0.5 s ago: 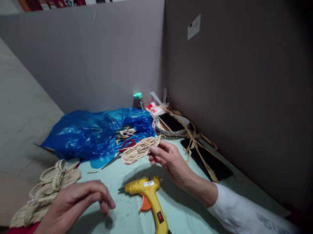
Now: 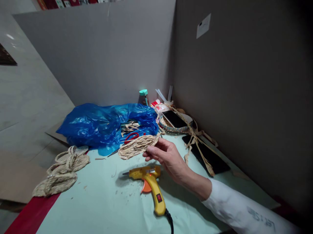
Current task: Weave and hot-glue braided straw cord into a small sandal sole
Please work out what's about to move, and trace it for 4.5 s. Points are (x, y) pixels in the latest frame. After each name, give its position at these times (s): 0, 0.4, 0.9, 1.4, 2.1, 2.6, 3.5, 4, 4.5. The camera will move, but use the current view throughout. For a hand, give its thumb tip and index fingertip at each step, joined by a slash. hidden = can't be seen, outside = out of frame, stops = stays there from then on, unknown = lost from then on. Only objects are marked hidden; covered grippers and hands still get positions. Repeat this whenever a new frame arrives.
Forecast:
woven straw sandal sole: (137, 147) (115, 161) (110, 152) (121, 153) (125, 157) (128, 159) (136, 147) (136, 149) (140, 142)
braided straw cord: (159, 133) (152, 140) (147, 141) (152, 143) (151, 146) (151, 145) (152, 142) (153, 145) (158, 140)
right hand: (147, 147)/(148, 149) (125, 162)/(126, 161) (129, 161)/(127, 155) (145, 150)/(147, 152) (139, 162)/(142, 164) (136, 165)/(140, 166) (135, 160)/(139, 161) (135, 162)/(137, 164) (139, 153)/(143, 155)

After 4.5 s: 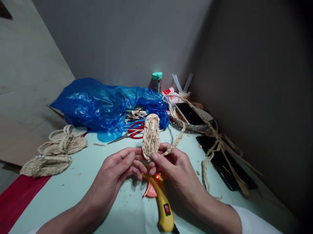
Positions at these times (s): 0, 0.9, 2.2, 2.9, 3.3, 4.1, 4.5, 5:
woven straw sandal sole: (151, 136) (148, 137) (141, 146) (144, 144) (140, 138) (144, 139) (146, 136) (147, 144)
braided straw cord: (178, 139) (177, 140) (171, 147) (171, 145) (171, 145) (177, 140) (178, 141) (181, 140)
left hand: (139, 151)/(146, 154) (151, 154)/(152, 149) (148, 160)/(149, 149) (147, 162)/(149, 146) (145, 158)/(148, 144) (147, 153)/(153, 150) (131, 139)/(142, 135) (133, 157)/(143, 142)
right hand: (150, 152)/(153, 153) (149, 154)/(148, 157) (148, 163)/(150, 165) (147, 167)/(151, 166) (147, 163)/(149, 162) (148, 161)/(154, 154) (155, 154)/(158, 151) (160, 151)/(162, 152)

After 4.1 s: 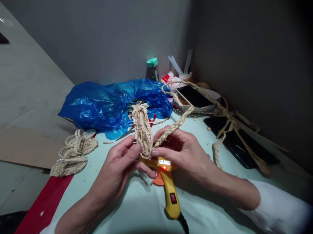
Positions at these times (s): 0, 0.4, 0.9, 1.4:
woven straw sandal sole: (143, 131) (145, 127) (147, 135) (135, 137)
braided straw cord: (176, 125) (178, 126) (180, 125) (160, 114)
left hand: (148, 144)/(154, 139) (130, 133)/(142, 127) (136, 149)/(141, 133) (135, 133)/(131, 115)
right hand: (150, 151)/(155, 143) (155, 143)/(159, 140) (160, 140)/(163, 140) (155, 118)/(155, 138)

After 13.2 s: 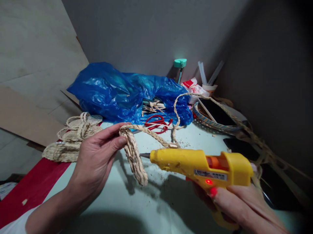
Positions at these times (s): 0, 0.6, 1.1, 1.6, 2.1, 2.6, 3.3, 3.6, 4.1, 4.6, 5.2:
woven straw sandal sole: (134, 157) (124, 144) (139, 182) (141, 183) (142, 181) (143, 181) (142, 171) (144, 166) (149, 156) (160, 155) (168, 163)
braided straw cord: (159, 138) (148, 130) (164, 154) (158, 156) (189, 154) (190, 157) (192, 160) (193, 158) (196, 154) (194, 142) (192, 140)
left hand: (131, 133)/(127, 124) (115, 124)/(113, 113) (138, 149)/(139, 136) (141, 153)/(144, 143) (142, 152)/(145, 143) (144, 152)/(146, 144) (141, 152)/(142, 140) (143, 148)/(134, 127) (147, 144)/(140, 126) (158, 144)/(154, 130) (167, 147)/(163, 150)

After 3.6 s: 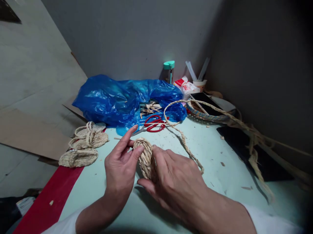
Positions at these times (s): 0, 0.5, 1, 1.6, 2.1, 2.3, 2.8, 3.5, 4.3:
woven straw sandal sole: (146, 159) (149, 150) (158, 148) (165, 154) (164, 158) (164, 158) (168, 160) (169, 160) (170, 154)
braided straw cord: (186, 147) (188, 143) (186, 134) (184, 132) (185, 135) (184, 135) (187, 136) (187, 136) (185, 134)
left hand: (143, 144)/(134, 127) (145, 141)/(138, 126) (154, 138)/(150, 128) (163, 140)/(160, 143) (163, 147)/(156, 143) (158, 139)/(158, 139) (166, 166)/(170, 148) (168, 165)/(172, 147) (166, 161)/(164, 130)
right hand: (143, 176)/(153, 154) (154, 160)/(154, 149) (161, 155)/(161, 144) (170, 162)/(167, 151) (170, 162)/(167, 152) (170, 167)/(169, 157) (174, 172)/(172, 162) (174, 170)/(174, 163) (175, 165)/(175, 157)

